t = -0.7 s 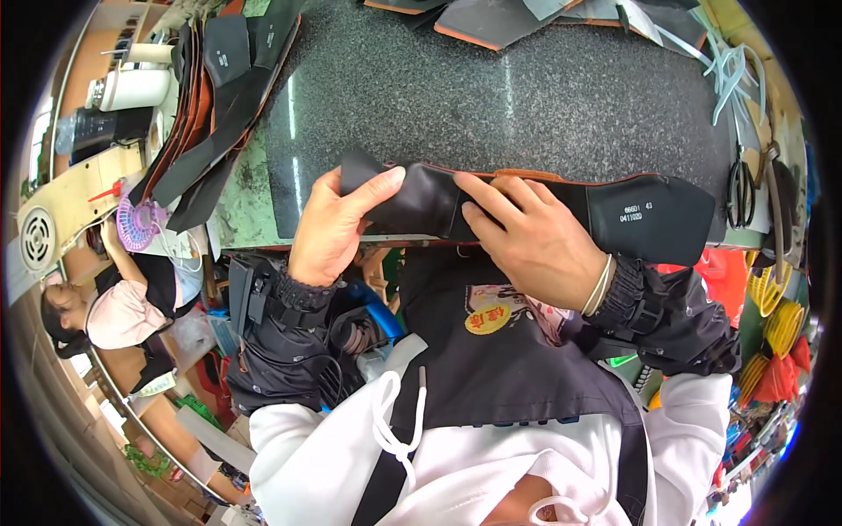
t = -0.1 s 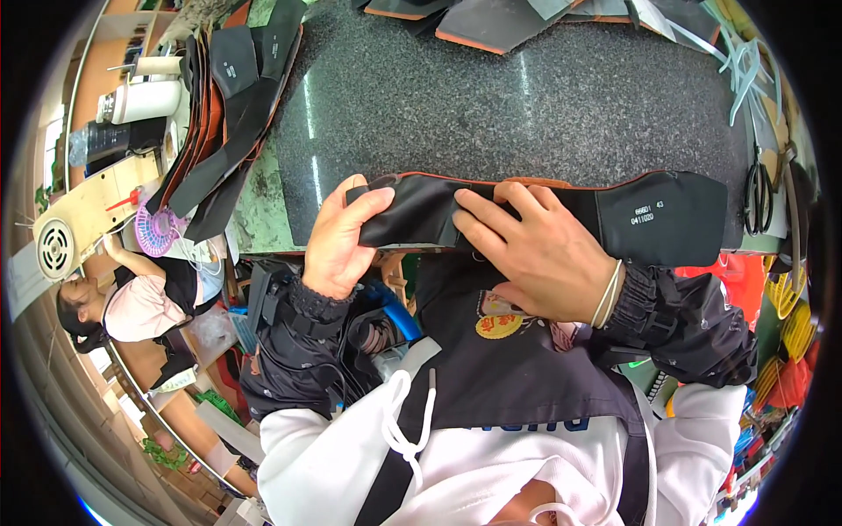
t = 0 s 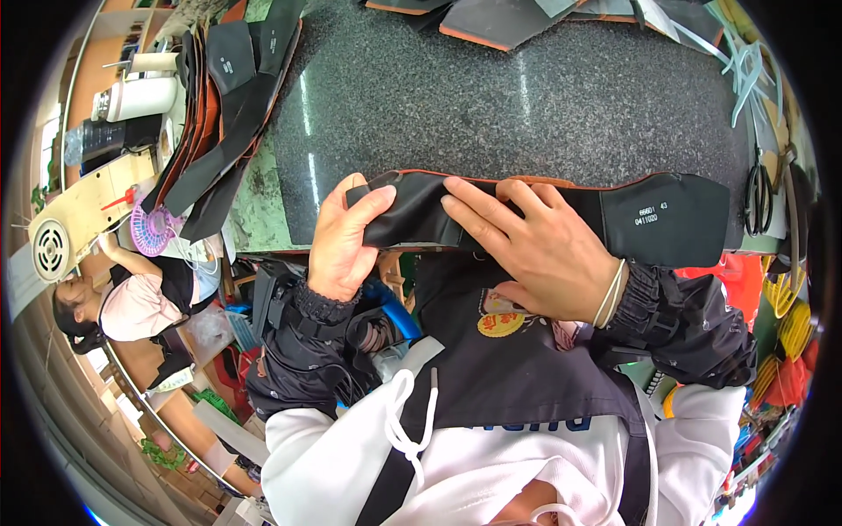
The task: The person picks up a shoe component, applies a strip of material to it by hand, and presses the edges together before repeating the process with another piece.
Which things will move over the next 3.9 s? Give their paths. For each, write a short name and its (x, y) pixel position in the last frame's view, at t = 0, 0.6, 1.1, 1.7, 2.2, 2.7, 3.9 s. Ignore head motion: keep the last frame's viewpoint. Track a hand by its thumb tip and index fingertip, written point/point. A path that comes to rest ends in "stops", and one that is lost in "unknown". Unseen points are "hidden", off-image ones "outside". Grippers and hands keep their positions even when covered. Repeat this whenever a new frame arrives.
black leather shoe upper with orange edge: (533, 213) (536, 212) (513, 219) (514, 209) (477, 182) (226, 104) (226, 104)
grey shoe upper with pale heel patch: hidden hidden hidden hidden outside outside (565, 207)
left hand: (389, 188)/(365, 203) (396, 175)/(384, 160) (506, 252)/(522, 215) (501, 259)/(527, 229) (496, 236)/(518, 211) outside (546, 247)/(567, 228)
right hand: (504, 284)/(464, 212) (493, 271)/(442, 202) (577, 283)/(548, 231) (586, 269)/(561, 232) (556, 226)/(539, 201) (613, 6)/outside (770, 97)/(748, 76)

